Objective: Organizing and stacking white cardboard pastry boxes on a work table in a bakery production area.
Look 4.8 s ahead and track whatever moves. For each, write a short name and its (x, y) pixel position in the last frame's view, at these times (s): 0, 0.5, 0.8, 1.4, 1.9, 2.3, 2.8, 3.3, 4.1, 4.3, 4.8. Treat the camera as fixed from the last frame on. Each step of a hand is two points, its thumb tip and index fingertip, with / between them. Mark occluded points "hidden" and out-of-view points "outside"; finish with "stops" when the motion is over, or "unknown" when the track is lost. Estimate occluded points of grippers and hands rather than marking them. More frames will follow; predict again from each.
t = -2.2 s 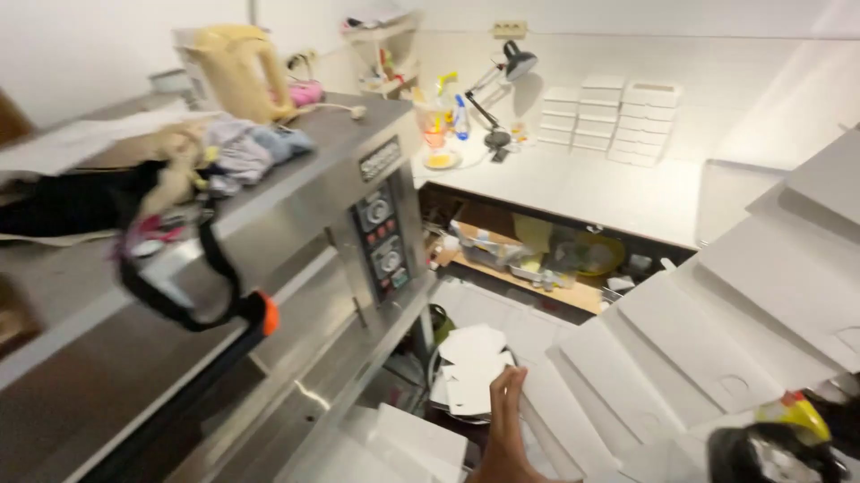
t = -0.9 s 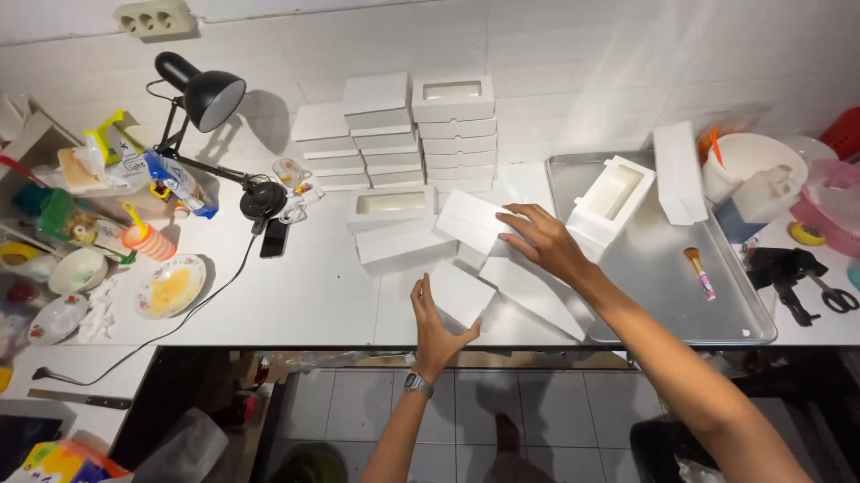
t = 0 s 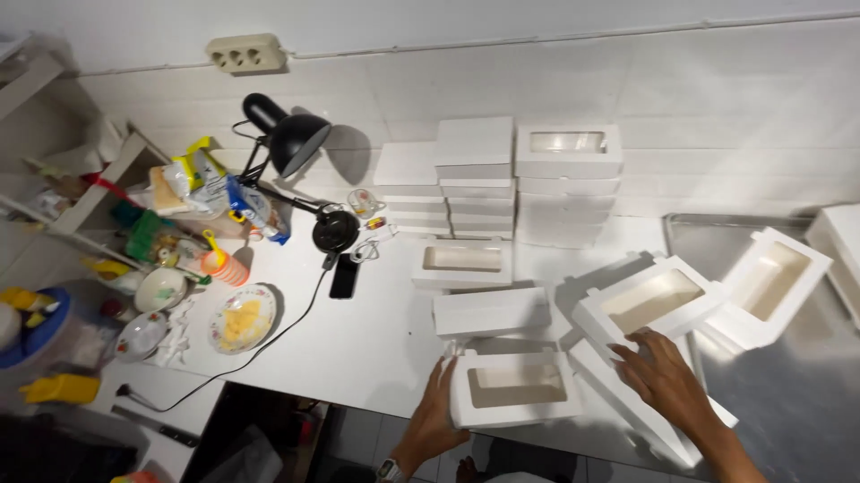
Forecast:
white pastry box with window: (462, 262) (462, 262) (466, 261) (448, 275) (422, 272) (429, 265) (432, 276) (435, 286) stops
white pastry box with window: (490, 311) (490, 311) (474, 314) (491, 323) (486, 324) (485, 321) (428, 261) (420, 249) stops
white pastry box with window: (515, 388) (481, 388) (481, 388) (481, 388) (481, 388) (481, 388) (481, 388) (481, 388) (484, 390) (470, 366) (466, 369)
white pastry box with window: (650, 302) (621, 293) stops
left hand: (473, 433)/(450, 357) (422, 322)/(421, 322) (429, 266)/(418, 252) (410, 287)/(415, 262) (394, 288)/(395, 269) (386, 289)/(389, 251) (359, 229)/(368, 231) (365, 248)/(361, 244) (450, 398)/(445, 349) (444, 354)/(438, 316) (481, 337)/(485, 321)
right hand: (619, 368)/(613, 344) (525, 332)/(528, 299) (503, 342)/(500, 297) (523, 350)/(514, 322) (502, 353)/(509, 329) (499, 356)/(498, 297) (441, 295)/(439, 242) (426, 254)/(466, 249) (489, 449)/(502, 370) (463, 393)/(494, 349) (630, 297)/(661, 303)

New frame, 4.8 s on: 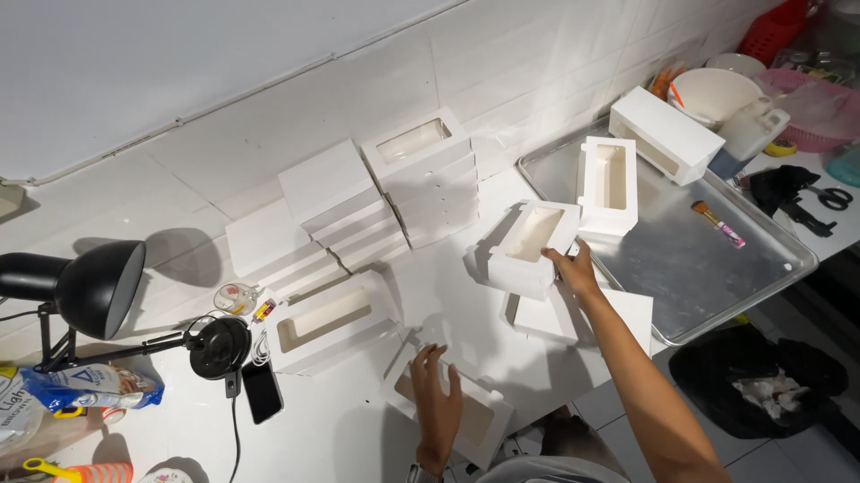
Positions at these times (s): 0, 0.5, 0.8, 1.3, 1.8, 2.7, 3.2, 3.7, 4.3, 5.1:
white pastry box with window: (535, 246) (557, 249) (579, 236) (571, 174) (546, 156) (585, 102) stops
white pastry box with window: (607, 185) (607, 185) (607, 185) (607, 185) (612, 174) (625, 166) (603, 203) (570, 194) (559, 181) (542, 148)
left hand: (449, 366)/(443, 348) (524, 275)/(475, 261) (503, 238)/(479, 252) (563, 213)/(534, 222) (558, 218)/(546, 193) (637, 188)/(597, 184) (585, 217)/(539, 205) (549, 204)/(525, 216) (551, 194)/(519, 197) (532, 175)/(508, 194)
right hand: (546, 250)/(568, 239) (632, 231)/(619, 216) (623, 234)/(613, 234) (582, 223)/(594, 197) (630, 200)/(642, 182) (640, 188)/(646, 191) (666, 189)/(661, 189) (624, 203)/(624, 203) (595, 219)/(597, 211) (630, 153)/(645, 134)

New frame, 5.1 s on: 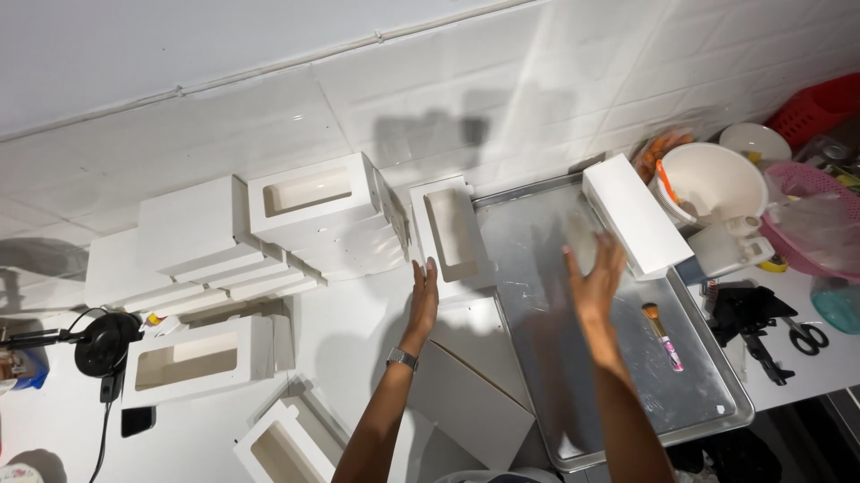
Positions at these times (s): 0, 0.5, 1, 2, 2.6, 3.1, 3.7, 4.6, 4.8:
white pastry box with window: (286, 449) (286, 449) (286, 449) (286, 449) (286, 449) (286, 449) (284, 477) outside outside
white pastry box with window: (470, 405) (470, 405) (470, 405) (470, 405) (470, 405) (470, 405) (406, 417) outside outside
white pastry box with window: (634, 215) (584, 227) (482, 247) (490, 242) (453, 221) stops
left hand: (431, 260)/(417, 260) (469, 310)/(478, 302) (475, 315)/(440, 267) (416, 296)/(422, 280) (453, 292)/(411, 260) (424, 329)/(402, 302) (273, 476)/(237, 466) (324, 431)/(353, 425) (335, 433)/(322, 394)
right hand: (563, 251)/(588, 232) (606, 255)/(624, 239) (528, 280)/(506, 269) (523, 302)/(542, 280) (468, 282)/(489, 261) (481, 323)/(504, 298) (425, 438)/(463, 381) outside/(398, 455) outside/(418, 466)

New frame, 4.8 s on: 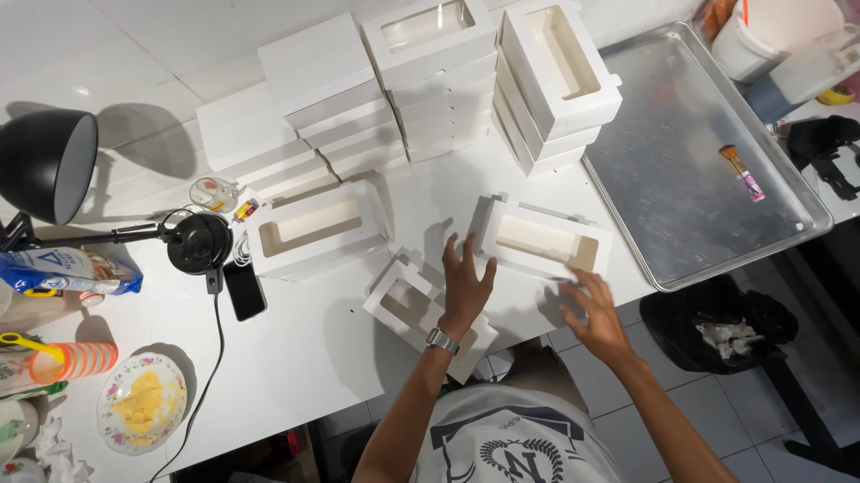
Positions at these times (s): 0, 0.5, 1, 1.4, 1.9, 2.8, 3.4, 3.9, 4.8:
white pastry box with window: (327, 258) (327, 258) (327, 258) (327, 258) (327, 258) (327, 258) (357, 258) (358, 249) (340, 258)
white pastry box with window: (314, 225) (314, 225) (314, 225) (314, 225) (314, 225) (314, 225) (338, 205) stops
white pastry box with window: (419, 311) (434, 315) (440, 304) (461, 293) (472, 169) (469, 144) stops
white pastry box with window: (546, 240) (469, 182) (463, 129) (466, 105) (466, 105) (466, 105) (466, 105) (478, 163) (473, 190)
white pastry box with window: (562, 63) (562, 63) (562, 63) (562, 63) (562, 63) (562, 63) (562, 63) (562, 63) (547, 73)
left hand: (494, 256)/(467, 232) (437, 310)/(416, 287) (455, 316)/(411, 290) (404, 295)/(383, 295) (445, 211)/(406, 206) (378, 274)/(316, 291) (368, 238)/(296, 257) (369, 229)/(300, 250) (354, 228)/(352, 245)
right hand: (565, 310)/(560, 288) (505, 228)/(511, 199) (476, 196)/(453, 180) (499, 254)/(497, 251) (519, 171)/(525, 139) (526, 209)/(522, 187) (524, 221)/(527, 199) (515, 181)/(513, 167) (602, 64)/(577, 76)

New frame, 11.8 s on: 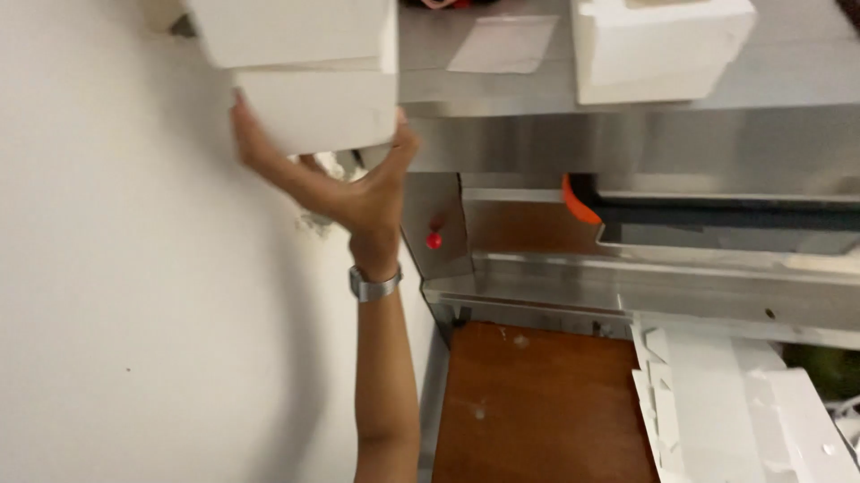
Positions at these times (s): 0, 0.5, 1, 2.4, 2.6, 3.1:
stack of white pastry boxes: (306, 67) outside hidden hidden hidden hidden
left hand: (408, 119)/(252, 112) outside unknown

